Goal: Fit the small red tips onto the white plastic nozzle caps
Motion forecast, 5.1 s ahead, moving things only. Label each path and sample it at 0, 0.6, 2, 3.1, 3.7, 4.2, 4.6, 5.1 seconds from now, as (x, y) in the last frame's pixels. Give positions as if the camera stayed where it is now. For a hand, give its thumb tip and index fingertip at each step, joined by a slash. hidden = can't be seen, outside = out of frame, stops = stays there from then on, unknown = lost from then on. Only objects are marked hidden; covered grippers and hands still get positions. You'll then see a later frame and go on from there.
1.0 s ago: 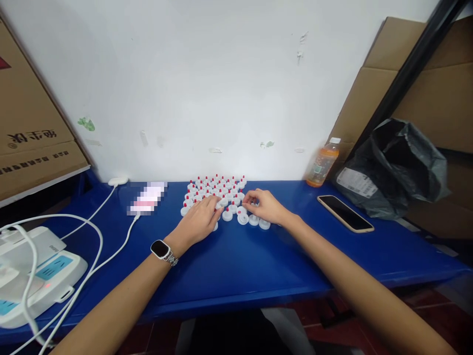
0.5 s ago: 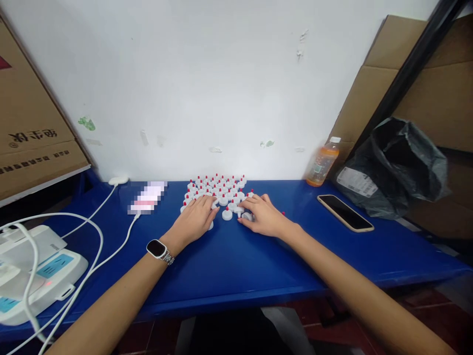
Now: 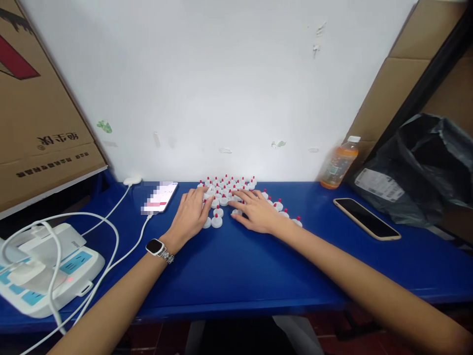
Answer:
left hand: (212, 199)/(211, 191) (196, 195)/(201, 196) (237, 200)/(236, 194) (241, 194)/(241, 192) (234, 196)/(234, 190) (207, 178)/(206, 180) (214, 183)/(215, 186) (235, 220)/(231, 199)
right hand: (234, 216)/(229, 203) (221, 206)/(219, 201) (244, 204)/(244, 189) (261, 185)/(257, 183) (248, 182)/(244, 178) (244, 182)/(239, 180) (241, 189)/(240, 198) (240, 211)/(241, 216)

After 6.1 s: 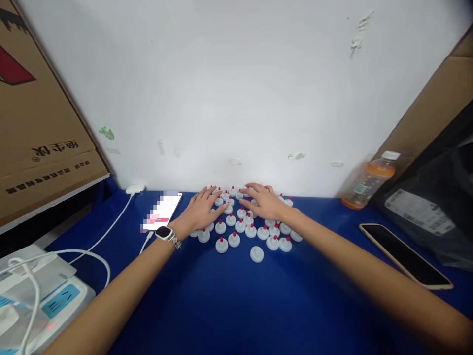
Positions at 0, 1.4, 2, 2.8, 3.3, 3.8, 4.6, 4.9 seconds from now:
left hand: (228, 206)/(224, 192) (242, 248)/(246, 239) (227, 247)/(231, 233) (227, 239)/(226, 230) (219, 234)/(214, 240) (222, 239)/(219, 236) (233, 241)/(230, 233) (233, 222)/(230, 222)
right hand: (243, 200)/(240, 193) (286, 233)/(281, 233) (289, 248)/(276, 238) (297, 248)/(294, 245) (282, 228)/(280, 231) (263, 239)/(263, 231) (251, 228)/(253, 223) (260, 212)/(260, 216)

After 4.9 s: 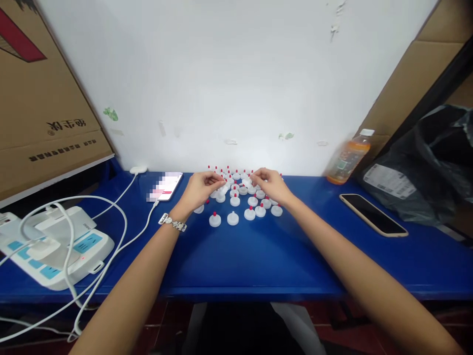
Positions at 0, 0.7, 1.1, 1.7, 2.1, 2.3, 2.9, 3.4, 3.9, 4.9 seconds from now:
white plastic nozzle cap: (233, 219) (233, 219) (233, 219) (233, 219) (232, 220) (235, 216) (235, 198) (236, 200) (237, 200) hidden
left hand: (227, 186)/(224, 188) (208, 201)/(205, 201) (214, 201)/(212, 201) (235, 198)/(235, 198) (237, 227)/(232, 217) (238, 222)/(235, 212) (241, 204)/(239, 205) (243, 209)/(245, 188) (246, 209)/(242, 180) (218, 190)/(212, 200)
right hand: (250, 180)/(250, 184) (234, 200)/(236, 200) (238, 199)/(237, 202) (234, 193)/(237, 196) (239, 193)/(241, 195) (239, 193)/(238, 196) (240, 187)/(247, 193) (241, 186)/(246, 194) (237, 190)/(245, 195) (223, 211)/(223, 203)

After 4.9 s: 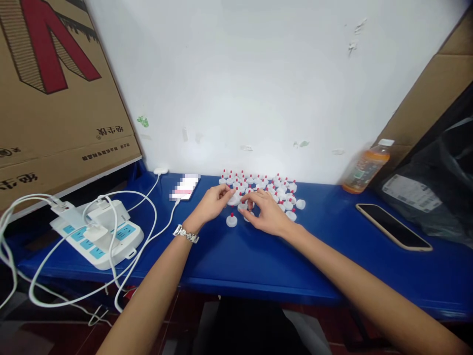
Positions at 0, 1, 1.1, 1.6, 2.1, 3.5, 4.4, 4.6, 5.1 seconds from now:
white nozzle cap with red tip: (232, 221) (232, 221) (250, 215) hidden hidden hidden hidden hidden hidden
left hand: (238, 191)/(231, 201) (246, 210)/(239, 198) (247, 212)/(234, 183) (253, 211)/(235, 179) (254, 208)/(235, 177) (258, 204)/(236, 176) (259, 209)/(250, 182) (255, 202)/(249, 187) (264, 206)/(262, 195)
right hand: (241, 211)/(241, 204) (259, 201)/(257, 195) (261, 210)/(264, 189) (249, 201)/(250, 184) (258, 179)/(255, 177) (253, 188)/(255, 178) (263, 197)/(266, 186) (262, 199)/(261, 191) (264, 192)/(266, 196)

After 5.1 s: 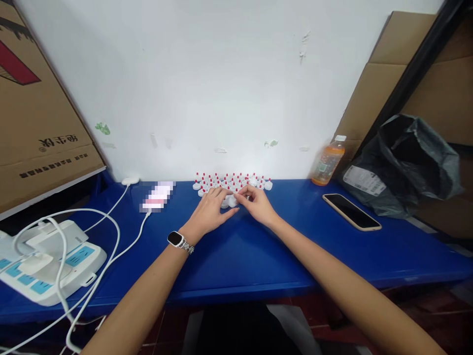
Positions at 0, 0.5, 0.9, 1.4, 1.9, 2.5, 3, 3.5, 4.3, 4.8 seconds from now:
left hand: (237, 208)/(235, 197) (234, 201)/(236, 194) (236, 201)/(235, 208) (237, 192)/(237, 206) (241, 199)/(238, 210) (241, 209)/(237, 213) (227, 200)/(225, 195) (230, 192)/(228, 196) (225, 202)/(222, 198) (219, 204)/(217, 206)
right hand: (235, 194)/(238, 198) (234, 192)/(233, 193) (235, 207)/(233, 204) (238, 205)/(235, 205) (239, 198)/(244, 209) (242, 200)/(242, 202) (240, 206)/(239, 206) (229, 190)/(230, 200) (235, 208)/(237, 211) (239, 210)/(239, 209)

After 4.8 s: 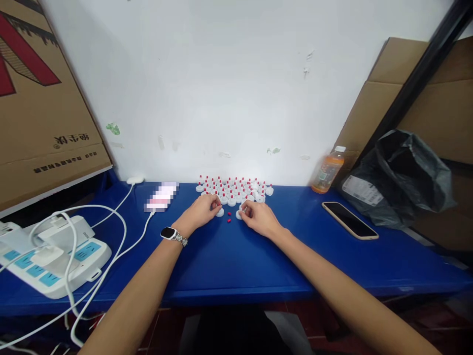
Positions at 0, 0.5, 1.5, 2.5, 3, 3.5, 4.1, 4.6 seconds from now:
white plastic nozzle cap: (239, 215) (240, 215) (241, 214) (232, 223) (232, 218) stops
white plastic nozzle cap: hidden hidden hidden hidden (218, 204) (227, 201) (233, 199) hidden
left hand: (222, 207)/(220, 208) (229, 193)/(225, 204) (225, 196)/(219, 206) (228, 209)/(225, 208) (218, 199)/(217, 201) (224, 193)/(222, 204) (230, 188)/(227, 204) (232, 200)/(232, 204)
right hand: (242, 213)/(242, 213) (228, 203)/(227, 202) (245, 206)/(247, 206) (233, 219)/(232, 220) (235, 207)/(235, 206) (224, 206)/(222, 197) (231, 203)/(230, 202) (235, 200)/(235, 200)

